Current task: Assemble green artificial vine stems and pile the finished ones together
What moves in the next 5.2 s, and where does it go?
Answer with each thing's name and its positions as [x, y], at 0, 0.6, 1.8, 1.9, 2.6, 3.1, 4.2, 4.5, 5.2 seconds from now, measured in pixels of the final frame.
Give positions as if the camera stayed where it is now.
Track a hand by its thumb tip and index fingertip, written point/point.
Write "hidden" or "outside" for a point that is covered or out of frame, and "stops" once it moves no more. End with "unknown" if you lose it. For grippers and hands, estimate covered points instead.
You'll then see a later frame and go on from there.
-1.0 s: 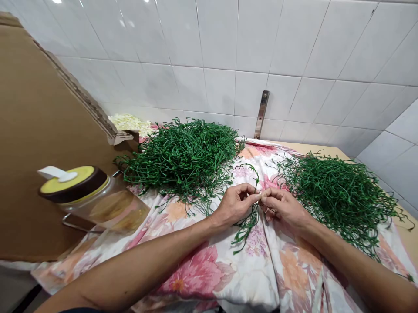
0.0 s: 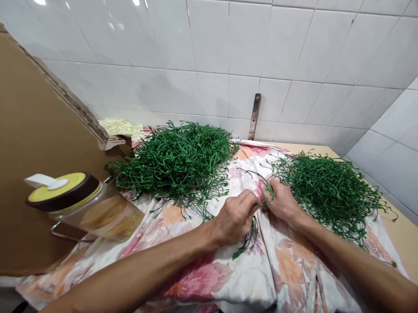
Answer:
small bunch of green vine stems: [252, 228] [251, 218] [246, 219] [243, 221] [244, 224] [244, 227] [248, 225] [246, 222] [234, 223]
left hand: [256, 204]/[258, 208] [256, 191]/[251, 194] [256, 201]/[254, 200] [258, 202]/[253, 202] [253, 203]/[251, 205] [253, 207]/[252, 207] [256, 203]/[253, 206] [257, 201]/[256, 205] [256, 197]/[251, 204]
right hand: [263, 194]/[265, 197] [278, 180]/[277, 180] [257, 197]/[264, 209] [258, 197]/[266, 208] [251, 212]/[257, 207] [253, 215]/[257, 215] [255, 210]/[254, 210] [257, 207]/[256, 209] [256, 206]/[261, 210]

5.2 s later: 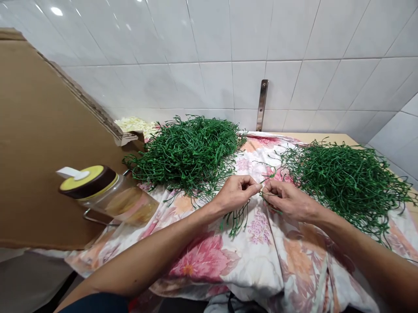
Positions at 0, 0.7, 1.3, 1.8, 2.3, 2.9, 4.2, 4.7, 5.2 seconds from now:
small bunch of green vine stems: [240, 212] [240, 215] [242, 220] [243, 204] [248, 204] [244, 211] [248, 203] [259, 193] [266, 199]
left hand: [262, 187]/[257, 195] [262, 188]/[258, 195] [257, 190]/[254, 197] [258, 178]/[252, 188] [264, 184]/[258, 189] [264, 188]/[257, 195] [258, 176]/[257, 179] [266, 181]/[260, 193] [270, 190]/[266, 197]
right hand: [262, 197]/[267, 201] [260, 191]/[268, 202] [265, 202]/[268, 209] [272, 183]/[272, 187] [289, 172]/[282, 167] [266, 203]/[267, 208] [253, 201]/[254, 204] [263, 192]/[266, 196] [267, 185]/[268, 190]

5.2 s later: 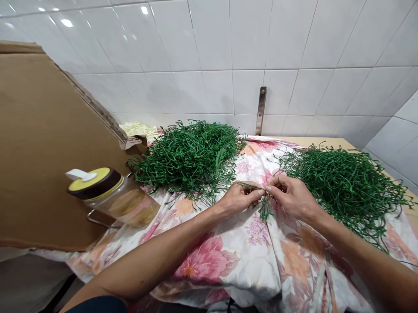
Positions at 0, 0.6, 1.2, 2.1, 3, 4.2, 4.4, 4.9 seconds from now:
small bunch of green vine stems: [265, 201] [263, 190] [271, 183] [262, 196] stops
left hand: [268, 191]/[265, 199] [259, 177]/[257, 189] [269, 191]/[258, 207] [259, 188]/[260, 192] [261, 187]/[258, 192] [257, 188]/[257, 193] stops
right hand: [266, 187]/[267, 192] [265, 188]/[263, 189] [272, 180]/[271, 181] [264, 192]/[260, 193] [268, 189]/[263, 189] [268, 191]/[267, 191] [268, 190]/[265, 189] [267, 191]/[263, 187]

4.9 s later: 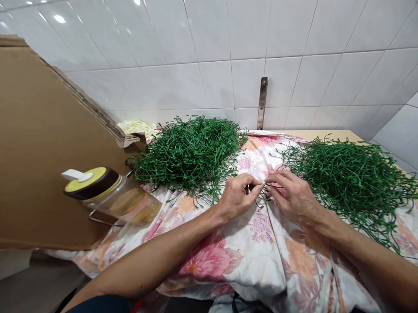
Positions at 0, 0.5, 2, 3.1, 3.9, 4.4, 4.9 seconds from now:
small bunch of green vine stems: [263, 192] [263, 196] [255, 183] [267, 192] [263, 185] [267, 191] [264, 193]
left hand: [262, 187]/[262, 191] [262, 186]/[262, 191] [255, 172]/[252, 179] [271, 183]/[265, 190] [262, 177]/[258, 182] [269, 182]/[263, 187] [268, 182]/[262, 187]
right hand: [270, 187]/[265, 183] [269, 190]/[267, 188] [289, 167]/[289, 171] [271, 186]/[270, 187] [317, 151]/[316, 141] [270, 188]/[265, 187] [264, 192]/[261, 193]

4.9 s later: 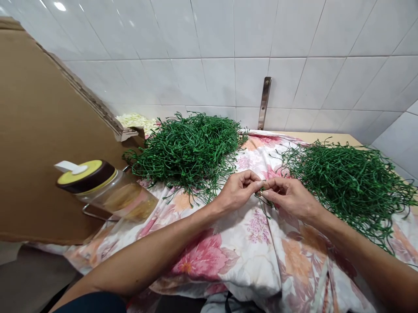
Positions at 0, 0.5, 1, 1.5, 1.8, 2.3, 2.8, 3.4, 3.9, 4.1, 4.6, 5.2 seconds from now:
small bunch of green vine stems: [263, 194] [262, 195] [262, 197] [252, 178] [261, 185] [263, 192] [263, 191] [260, 195] [257, 181] [258, 184] [260, 184] [264, 186]
left hand: [267, 183]/[261, 187] [264, 184]/[261, 189] [266, 187]/[262, 192] [255, 170]/[249, 177] [263, 176]/[258, 183] [267, 182]/[262, 189] [267, 181]/[261, 188] [262, 185]/[259, 191] [258, 173]/[253, 181] [262, 175]/[256, 182] [264, 177]/[259, 184] [269, 186]/[263, 184]
right hand: [262, 193]/[260, 193] [261, 192]/[266, 199] [264, 193]/[269, 201] [266, 195]/[269, 200] [277, 176]/[273, 178] [263, 190]/[260, 189] [265, 191]/[260, 190] [265, 195]/[263, 201] [288, 170]/[285, 167] [331, 147]/[333, 140] [268, 189]/[266, 180] [268, 188]/[266, 189]

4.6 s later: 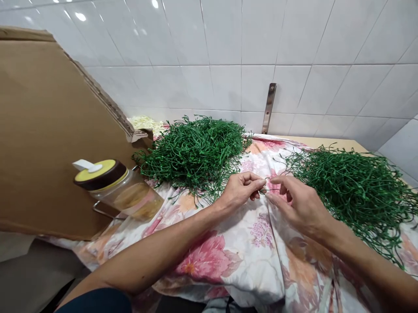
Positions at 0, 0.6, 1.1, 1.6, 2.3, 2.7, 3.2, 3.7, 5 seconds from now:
left hand: [269, 181]/[264, 187] [274, 190]/[268, 188] [271, 190]/[266, 196] [269, 191]/[265, 196] [271, 184]/[263, 190] [271, 186]/[265, 192] [266, 178]/[259, 184] [277, 190]/[270, 196] [251, 169]/[254, 164]
right hand: [272, 193]/[271, 184] [272, 191]/[270, 193] [269, 193]/[271, 202] [269, 197]/[270, 201] [265, 193]/[262, 191] [267, 193]/[264, 199] [269, 194]/[266, 197] [362, 140]/[371, 130] [347, 148]/[345, 153]

